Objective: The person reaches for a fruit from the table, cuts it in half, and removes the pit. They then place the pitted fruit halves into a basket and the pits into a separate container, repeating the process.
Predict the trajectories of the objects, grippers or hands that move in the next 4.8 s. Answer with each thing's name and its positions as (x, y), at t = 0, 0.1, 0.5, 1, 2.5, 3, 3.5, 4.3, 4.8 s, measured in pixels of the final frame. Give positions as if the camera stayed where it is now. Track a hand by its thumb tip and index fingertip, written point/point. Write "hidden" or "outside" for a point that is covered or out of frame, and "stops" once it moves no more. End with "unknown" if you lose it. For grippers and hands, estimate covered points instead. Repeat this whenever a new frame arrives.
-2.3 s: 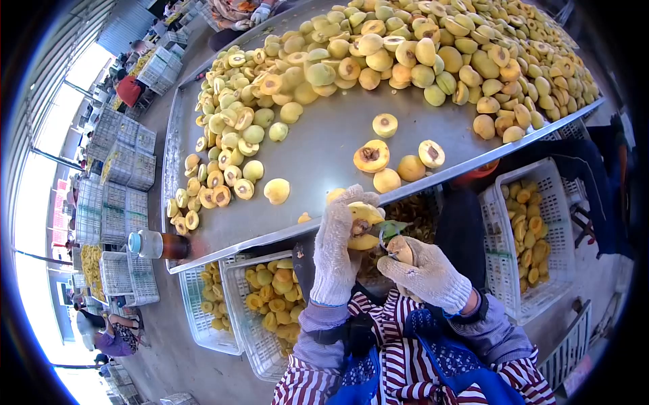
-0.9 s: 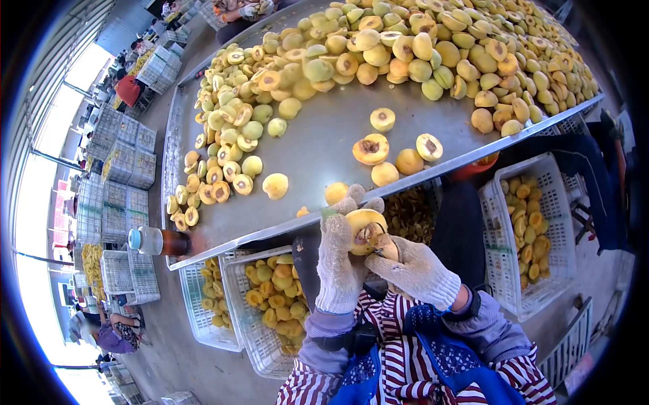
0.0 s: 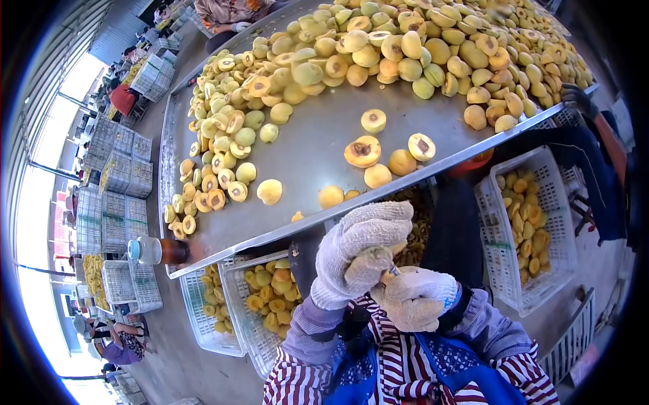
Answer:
metal loop pitting knife: (391, 270) (388, 266) (387, 276) (387, 245) (374, 251) (398, 221) (427, 206) (409, 207) (391, 227)
yellow peach half: (389, 250) (392, 250) (288, 247) hidden hidden hidden hidden hidden hidden
large peach half with dark pit: (362, 152) (362, 152) (362, 152) (361, 149) (345, 240) (352, 252) hidden hidden hidden
golden peach half: (377, 176) (377, 176) (377, 176) (377, 176) (377, 176) (377, 176) (377, 176) (363, 158) (368, 201)
left hand: (385, 254)/(398, 230) (363, 232)/(395, 225) (261, 235)/(281, 226) (363, 148)/(345, 139) (340, 240)/(335, 204) (326, 238)/(350, 216) (386, 231)/(390, 228) (367, 159)/(351, 144) (342, 188)/(370, 169)
right hand: (389, 280)/(406, 297) (396, 278)/(409, 296) (389, 301)/(393, 312) (384, 271)/(395, 282) (364, 271)/(367, 260) (378, 249)/(381, 235) (407, 224)/(411, 221) (400, 227)/(401, 228) (379, 246)/(383, 241)

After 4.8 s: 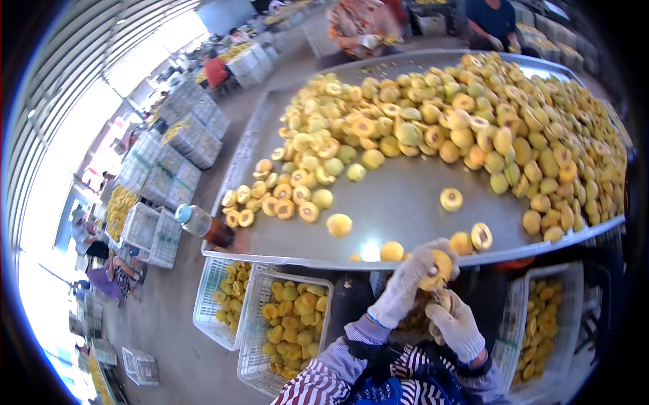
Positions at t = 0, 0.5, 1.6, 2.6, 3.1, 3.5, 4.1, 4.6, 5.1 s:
metal loop pitting knife: (441, 296) (430, 301) (440, 326) (442, 326) (440, 328) (441, 326) (439, 324) (440, 328) (449, 307)
golden peach half: (435, 269) (431, 292) hidden (454, 313) (453, 312) (442, 319) (449, 312) (418, 291) hidden
left hand: (425, 254)/(445, 245) (419, 267)/(439, 262) (455, 305)/(461, 288) (465, 299)/(472, 293) (462, 300)/(467, 289) (458, 304)/(471, 299) (447, 297)/(462, 290) (412, 267)/(429, 265) (443, 223)/(442, 202)
right hand: (428, 307)/(430, 305) (419, 316)/(427, 310) (439, 331)/(437, 357) (448, 325)/(444, 351) (451, 325)/(440, 347) (448, 321)/(441, 351) (436, 331)/(436, 359) (429, 342)/(426, 356) (440, 322)/(443, 339)

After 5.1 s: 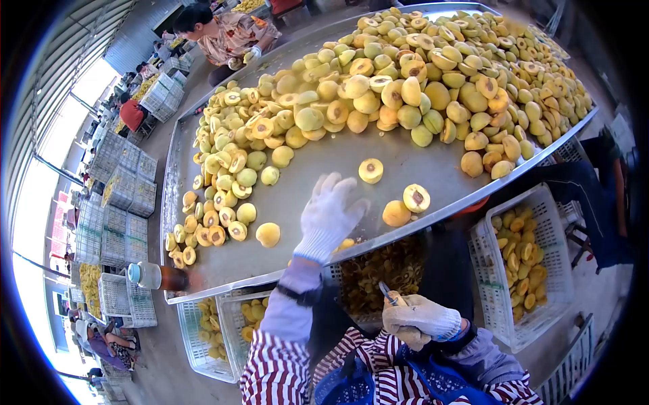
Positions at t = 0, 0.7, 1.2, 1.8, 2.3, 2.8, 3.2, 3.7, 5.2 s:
metal loop pitting knife: (389, 295) (402, 284) (376, 303) (359, 314) (375, 330) (381, 334) (372, 350) (361, 322) (362, 313)
pale yellow peach half: (371, 170) (371, 170) (371, 170) (371, 170) (371, 170) (371, 170) (371, 170) (371, 170) (348, 306)
pale peach half with large pit: (416, 197) (372, 224) (316, 257) (338, 312) (367, 312) (382, 322) (366, 326) hidden hidden
orange-yellow peach half: (396, 214) (396, 214) (396, 214) (396, 214) (396, 214) (396, 214) (396, 214) (331, 243) (343, 235)
left hand: (360, 203)/(351, 183) (372, 231)/(369, 214) (308, 254)/(303, 232) (304, 309)/(330, 276) (353, 315)/(358, 290) (377, 337)/(379, 297) (328, 294)/(372, 295) (317, 256)/(308, 246) (317, 305)/(342, 280)
right hand: (384, 314)/(395, 329) (398, 297)/(405, 315) (365, 325)/(372, 326) (345, 334)/(355, 323) (358, 346)/(368, 355) (373, 348)/(378, 367) (374, 356)/(382, 370) (361, 343)/(368, 354) (349, 333)/(356, 323)

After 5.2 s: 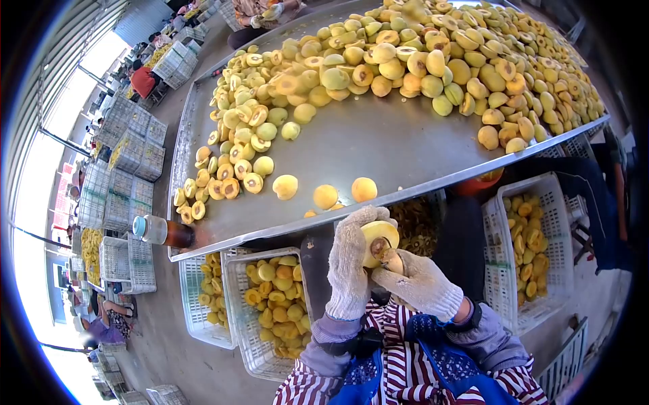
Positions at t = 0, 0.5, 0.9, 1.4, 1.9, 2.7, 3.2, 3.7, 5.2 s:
metal loop pitting knife: (388, 256) (405, 259) (411, 255) (414, 262) (417, 267) (388, 259) (391, 255) (383, 251) (393, 273)
pale yellow peach half: (378, 242) (403, 232) (413, 234) (416, 246) (419, 260) hidden hidden hidden hidden
golden peach half: (326, 196) (326, 196) (326, 196) (326, 196) (326, 196) (324, 191) (324, 188) (345, 214) (297, 246)
left hand: (352, 233)/(374, 213) (397, 235)/(398, 213) (405, 216)/(412, 213) (414, 224)/(412, 207) (410, 235)/(433, 222) (343, 196)/(338, 188) (331, 193)/(317, 181) (316, 201)/(342, 190) (287, 224)/(294, 224)
right hand: (375, 276)/(379, 270) (391, 281)/(395, 292) (397, 273)/(419, 297) (407, 261)/(425, 288) (414, 261)/(407, 279) (389, 285)/(393, 294) (388, 281)/(394, 290) (374, 276)/(382, 281) (391, 295)/(403, 306)

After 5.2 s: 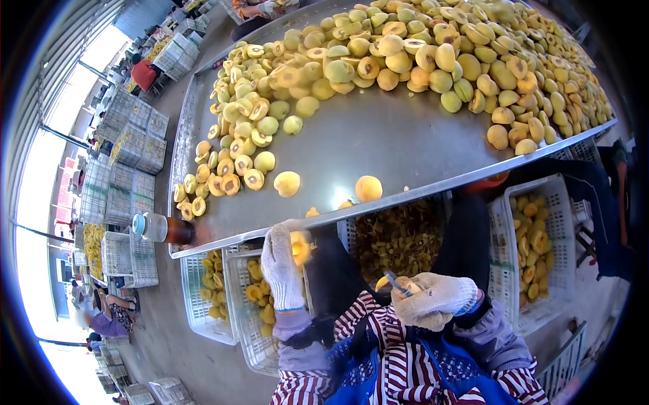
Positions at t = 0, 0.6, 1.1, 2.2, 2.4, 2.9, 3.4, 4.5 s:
metal loop pitting knife: (398, 285) (398, 256) (392, 232) (412, 246) (412, 249) (409, 258) (397, 286) (356, 167)
orange-yellow peach half: (368, 188) (359, 171) (365, 205) (408, 230) (402, 232) (409, 245) (381, 232) hidden
left hand: (288, 228)/(295, 227) (368, 176)/(356, 159) (335, 184)/(367, 176) (414, 205)/(417, 202) (407, 216)/(404, 202) (414, 225)/(414, 212) (355, 195)/(395, 203) (192, 195)/(178, 202)
right hand: (395, 307)/(407, 318) (391, 277)/(398, 290) (381, 253)/(384, 256) (396, 263)/(403, 280) (393, 265)/(406, 286) (398, 273)/(412, 297) (396, 310)/(395, 317) (347, 180)/(347, 183)

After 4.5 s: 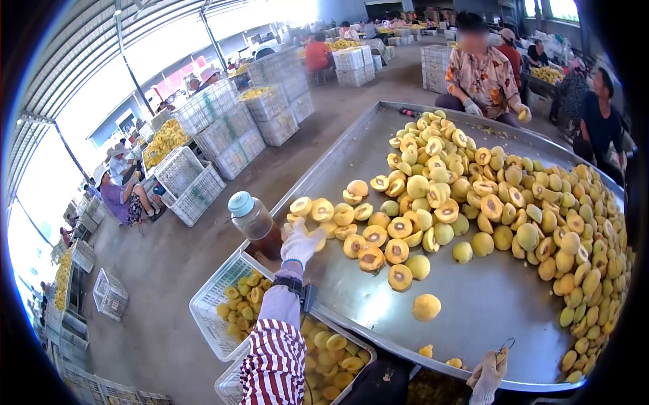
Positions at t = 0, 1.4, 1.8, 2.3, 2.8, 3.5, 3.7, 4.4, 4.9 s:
metal loop pitting knife: (504, 350) (505, 352) (500, 348) (495, 349) (493, 348) (497, 347) (501, 352) outside outside
bunch of peach halves: (357, 235) (408, 268) (445, 305) (488, 316) (491, 327) (498, 323) stops
yellow peach half with pit: hidden hidden hidden hidden hidden (462, 339) (461, 345) outside outside
left hand: (323, 232)/(299, 219) (372, 216)/(366, 212) (448, 270)/(440, 255) (459, 228)/(444, 215) (495, 304)/(489, 287) (461, 352)/(466, 324) (466, 356)/(462, 330) outside/(483, 392) outside/(481, 404)
right hand: (489, 355)/(486, 358) (491, 351)/(487, 357) (486, 349)/(486, 351) (483, 350)/(481, 352) (486, 350)/(482, 352) (486, 351)/(489, 343) (493, 351)/(492, 353) outside outside

